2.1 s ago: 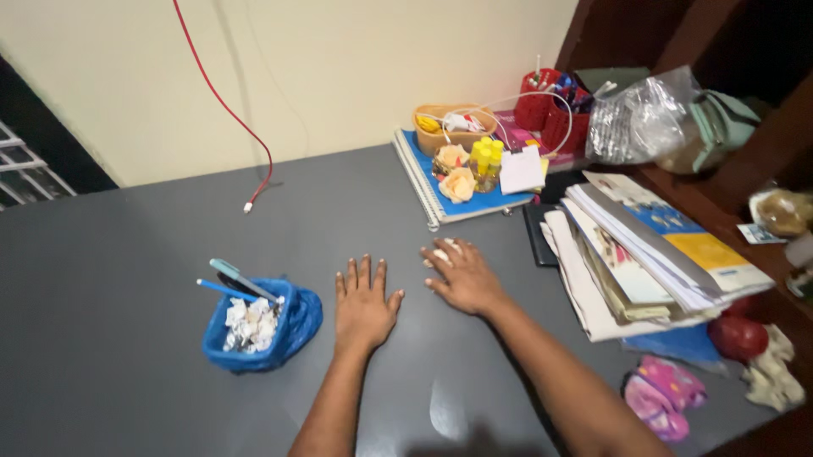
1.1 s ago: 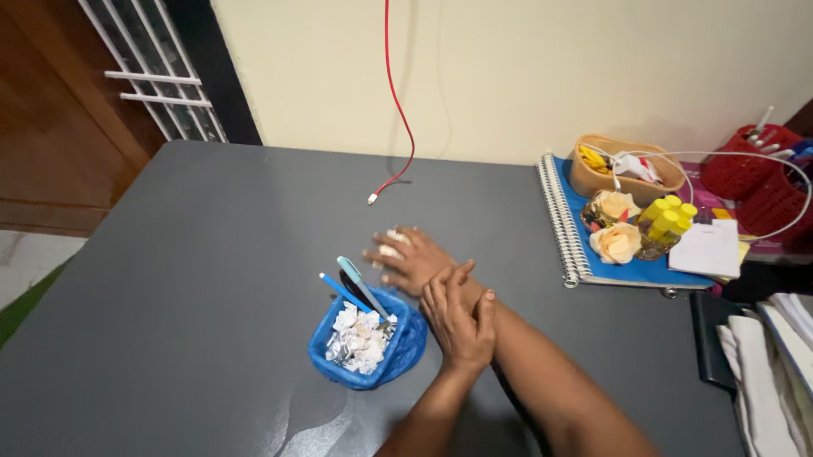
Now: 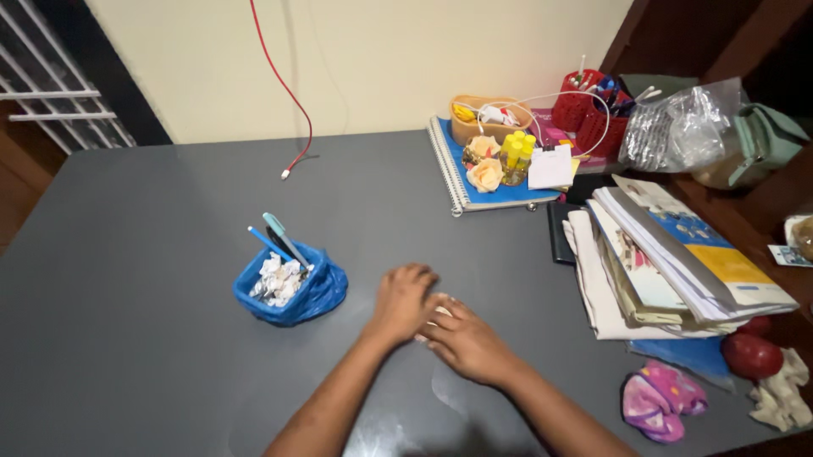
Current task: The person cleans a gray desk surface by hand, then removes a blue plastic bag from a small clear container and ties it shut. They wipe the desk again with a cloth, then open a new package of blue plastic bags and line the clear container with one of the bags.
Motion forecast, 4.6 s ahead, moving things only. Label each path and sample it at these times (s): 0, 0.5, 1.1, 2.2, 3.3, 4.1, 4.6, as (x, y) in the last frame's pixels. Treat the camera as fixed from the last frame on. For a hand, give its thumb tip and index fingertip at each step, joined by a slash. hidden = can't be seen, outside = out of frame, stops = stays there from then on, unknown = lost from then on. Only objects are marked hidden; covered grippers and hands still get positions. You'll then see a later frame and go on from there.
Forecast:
crumpled white tissue: (436, 317) (476, 315) (461, 332) (128, 320) (211, 330) (204, 352) (204, 352)
blue plastic bag: (293, 287) (293, 287) (293, 287) (316, 284) (333, 295) (353, 294) (355, 302)
left hand: (440, 297)/(434, 280) (381, 314)/(383, 290) (381, 312)/(383, 293) (247, 285)/(232, 264) (266, 283)/(272, 264) (277, 278)/(282, 267) (305, 288)/(308, 273)
right hand: (430, 347)/(420, 332) (489, 300)/(480, 280) (470, 313)/(470, 315) (268, 267)/(257, 258) (310, 286)/(302, 282) (377, 246)/(382, 263) (376, 259)/(375, 265)

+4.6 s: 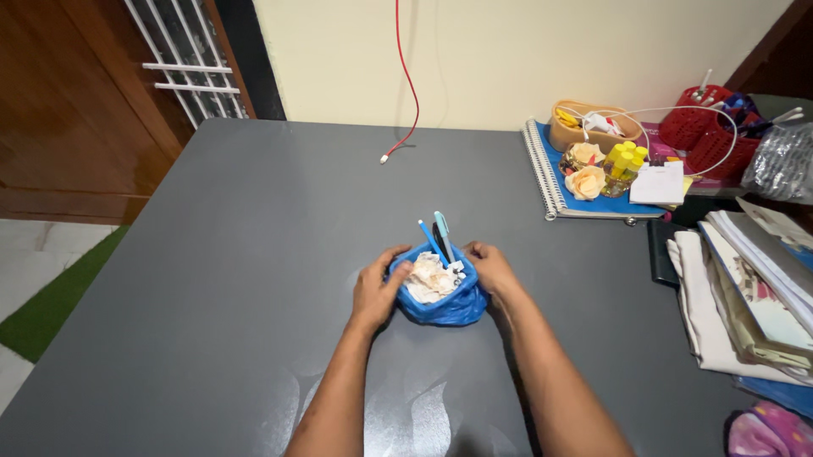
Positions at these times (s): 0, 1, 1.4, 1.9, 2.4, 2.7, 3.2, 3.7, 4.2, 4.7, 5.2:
blue plastic bag: (440, 289) (453, 280) (452, 281) (444, 300) (447, 299) (445, 292) (444, 288) (442, 305) (447, 306) (450, 296) (456, 267)
left hand: (406, 266)/(407, 253) (390, 266)/(395, 249) (390, 267)/(395, 250) (398, 258)/(411, 248) (406, 264)/(406, 241) (406, 264)/(401, 237) (391, 253)/(396, 237) (387, 251)/(385, 236) (404, 250)/(403, 246) (412, 283)/(406, 232) (452, 293)/(408, 232)
right hand: (461, 253)/(458, 259) (503, 260)/(498, 255) (508, 267)/(506, 257) (472, 241)/(460, 239) (461, 249)/(452, 269) (463, 241)/(467, 248) (472, 220)/(470, 214) (430, 314)/(426, 259) (431, 301)/(429, 255) (492, 329)/(482, 285) (489, 279)/(485, 262)

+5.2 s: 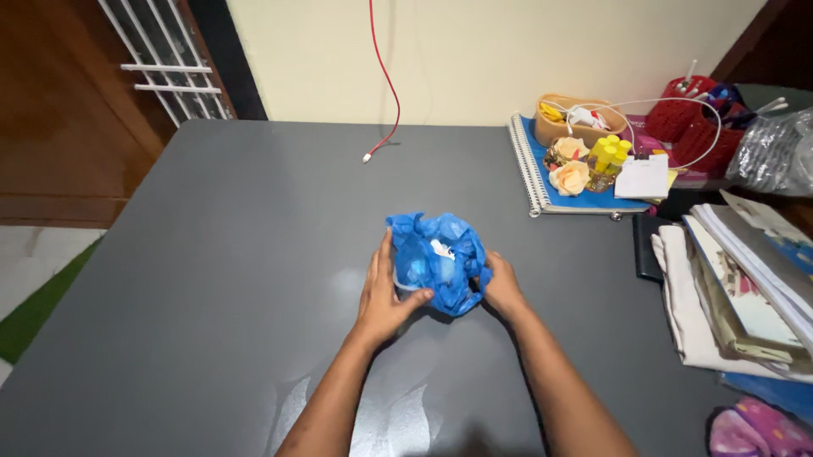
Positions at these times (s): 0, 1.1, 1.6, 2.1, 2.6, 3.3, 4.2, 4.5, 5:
blue plastic bag: (438, 263) (449, 215) (470, 219) (448, 204) (442, 189) (409, 248) (436, 260) (435, 267) (432, 256)
small clear plastic container: (409, 296) (444, 276) (446, 279) (439, 268) (443, 263) (486, 222) (490, 212) stops
left hand: (431, 290)/(386, 229) (441, 216)/(423, 210) (459, 212)/(449, 206) (433, 167)/(429, 164) (415, 145)/(413, 143) (383, 198)/(379, 201) (492, 276)/(501, 266) (488, 283)/(492, 270) (412, 255)/(390, 236)
right hand: (473, 274)/(470, 257) (484, 259)/(481, 221) (432, 286)/(438, 247) (437, 280)/(480, 209) (440, 279)/(481, 207) (461, 253)/(498, 212) (466, 257)/(448, 249) (444, 252)/(441, 247) (442, 261)/(446, 237)

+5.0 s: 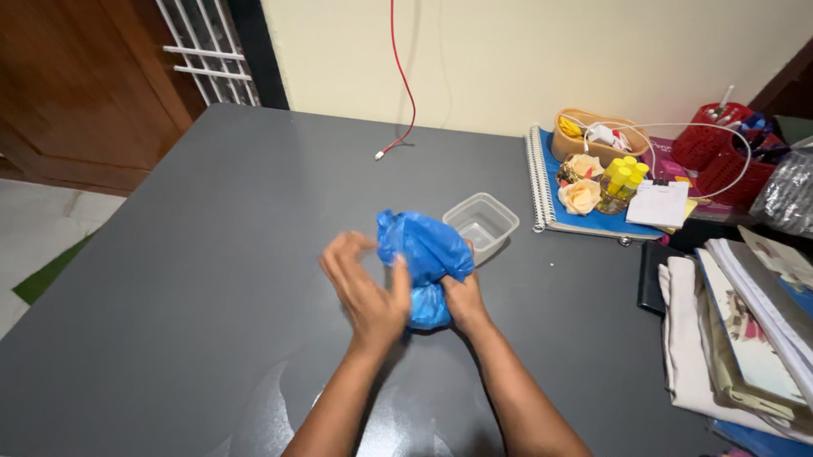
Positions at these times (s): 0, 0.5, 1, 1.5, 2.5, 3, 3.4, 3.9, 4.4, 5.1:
blue plastic bag: (426, 264) (425, 307) (413, 290) (441, 311) (427, 296) (428, 267) (426, 264) (432, 265) (429, 261) (434, 272)
left hand: (396, 262)/(374, 241) (420, 279)/(434, 259) (398, 266)/(407, 267) (425, 308)/(434, 302) (408, 258)/(410, 254) (428, 281)/(424, 261) (425, 278)/(425, 257) (431, 279)/(425, 261) (423, 270)/(417, 258) (426, 271)/(427, 257)
right hand: (435, 270)/(442, 246) (412, 296)/(429, 256) (429, 278)/(437, 261) (431, 282)/(424, 285) (439, 261)/(433, 255) (436, 275)/(432, 252) (435, 271)/(439, 264) (437, 268)/(437, 260) (434, 274)/(432, 262) (441, 280)/(436, 271)

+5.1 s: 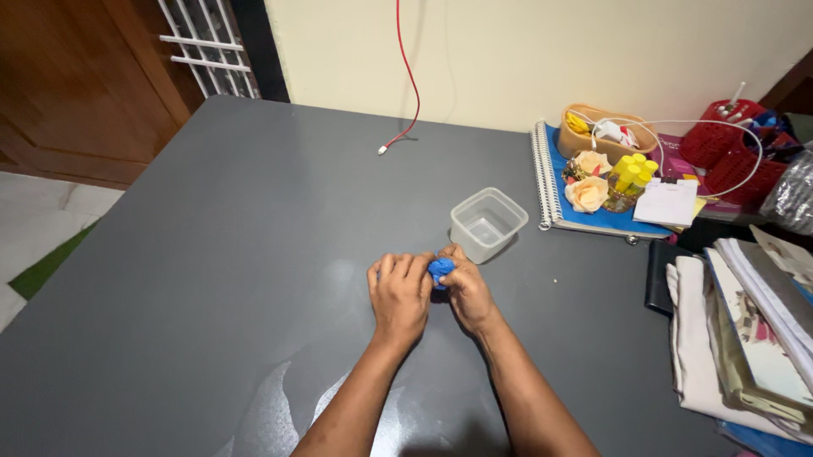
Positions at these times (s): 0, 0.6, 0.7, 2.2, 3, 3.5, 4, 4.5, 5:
blue plastic bag: (438, 272) (426, 265) (425, 265) (410, 260) (278, 264) (285, 271) stops
small clear plastic container: (488, 225) (488, 225) (488, 225) (488, 225) (489, 225) (440, 235) (389, 230) (422, 227) (473, 266)
left hand: (430, 270)/(431, 255) (422, 267)/(418, 258) (423, 267)/(420, 258) (428, 272)/(431, 247) (315, 258)/(316, 226) (428, 289)/(427, 246) (370, 252)/(388, 254) (405, 260)/(402, 256) (451, 292)/(455, 261)
right hand: (444, 279)/(439, 270) (438, 265)/(449, 248) (438, 264)/(451, 252) (433, 279)/(448, 279) (472, 260)/(496, 227) (447, 270)/(451, 265) (480, 264)/(513, 239) (499, 259)/(526, 240) (501, 261)/(505, 246)

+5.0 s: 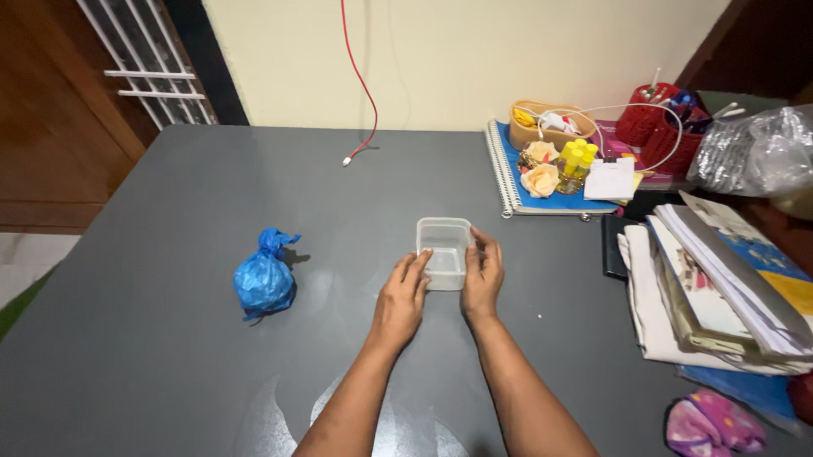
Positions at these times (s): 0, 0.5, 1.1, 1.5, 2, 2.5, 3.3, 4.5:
small clear plastic container: (445, 253) (456, 242) (456, 242) (456, 242) (456, 242) (464, 237) (370, 207) (327, 213)
cream cloth: hidden outside outside outside outside (628, 335) (540, 264) hidden
left hand: (428, 279)/(428, 249) (445, 303)/(447, 250) (479, 292)/(489, 254) (554, 341)/(595, 319) (563, 331)/(577, 306) (499, 292)/(507, 263) (389, 241)/(387, 229) (339, 246)/(339, 226)
right hand: (470, 245)/(473, 231) (472, 286)/(490, 259) (554, 330)/(555, 318) (715, 386)/(738, 362) outside (625, 350)/(658, 332) (476, 274)/(508, 243) (298, 242)/(297, 228)

